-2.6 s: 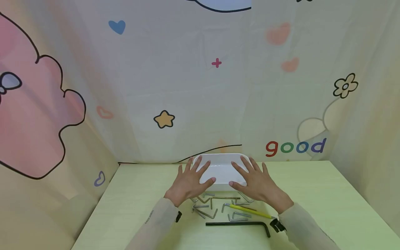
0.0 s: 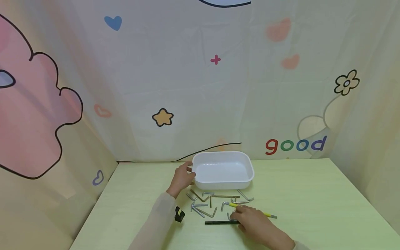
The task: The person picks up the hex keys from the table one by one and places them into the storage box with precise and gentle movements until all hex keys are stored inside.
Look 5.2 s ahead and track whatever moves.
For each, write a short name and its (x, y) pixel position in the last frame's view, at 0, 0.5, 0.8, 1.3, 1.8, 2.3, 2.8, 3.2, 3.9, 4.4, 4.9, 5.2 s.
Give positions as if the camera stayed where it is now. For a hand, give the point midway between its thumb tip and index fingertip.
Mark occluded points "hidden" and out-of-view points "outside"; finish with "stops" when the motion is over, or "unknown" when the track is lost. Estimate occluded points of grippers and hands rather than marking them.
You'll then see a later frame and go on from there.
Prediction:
large black hex key: (236, 222) (236, 222) (236, 223) (236, 223) (235, 222) (236, 224) (234, 222) (232, 221) (233, 208) (231, 196) (229, 182) (228, 176)
right hand: (234, 216) (235, 215) (235, 215) (234, 213) (236, 213) (236, 215) (235, 214) (235, 212) (236, 200) (234, 191) (233, 179) (233, 172)

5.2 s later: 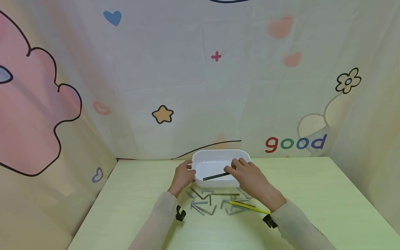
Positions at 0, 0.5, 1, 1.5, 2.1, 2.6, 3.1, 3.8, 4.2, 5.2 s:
large black hex key: (228, 174) (227, 164) (225, 159) (224, 159) (223, 161) (222, 165) (222, 170) stops
right hand: (233, 170) (230, 161) (227, 157) (225, 156) (224, 159) (223, 162) (221, 159) (220, 160) (222, 165) (233, 183)

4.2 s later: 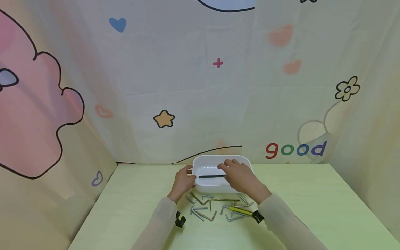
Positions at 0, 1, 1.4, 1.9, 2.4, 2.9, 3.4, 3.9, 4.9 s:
right hand: (222, 170) (233, 189) (238, 197) (240, 204) stops

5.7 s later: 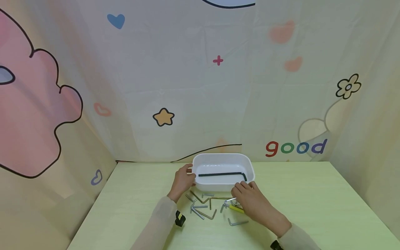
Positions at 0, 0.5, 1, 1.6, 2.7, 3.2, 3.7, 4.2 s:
small silver hex key: (233, 199) (231, 189) (230, 175) (229, 167) (227, 163) (225, 163) (224, 181) (224, 181)
right hand: (237, 192) (236, 183) (235, 172) (232, 165) (230, 161) (228, 160) (226, 162) (222, 164)

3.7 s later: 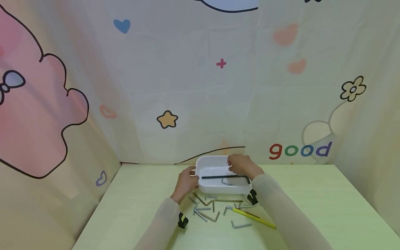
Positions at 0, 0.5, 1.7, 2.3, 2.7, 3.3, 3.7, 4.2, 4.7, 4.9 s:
right hand: (230, 165) (225, 167) (228, 183) (234, 194) (238, 201) (244, 208) (243, 210) (246, 209) (249, 211) (249, 211)

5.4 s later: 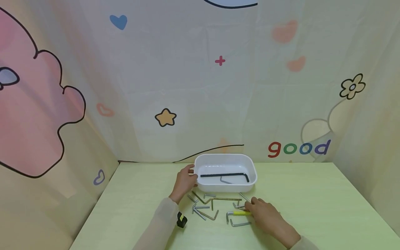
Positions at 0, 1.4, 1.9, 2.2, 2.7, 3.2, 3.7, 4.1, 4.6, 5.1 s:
long yellow hex key: (250, 213) (245, 196) (242, 187) (240, 183) (235, 176) (232, 168) (230, 165) (228, 166) (228, 166) (227, 173)
right hand: (249, 206) (246, 191) (244, 183) (241, 180) (236, 174) (233, 166) (229, 163) stops

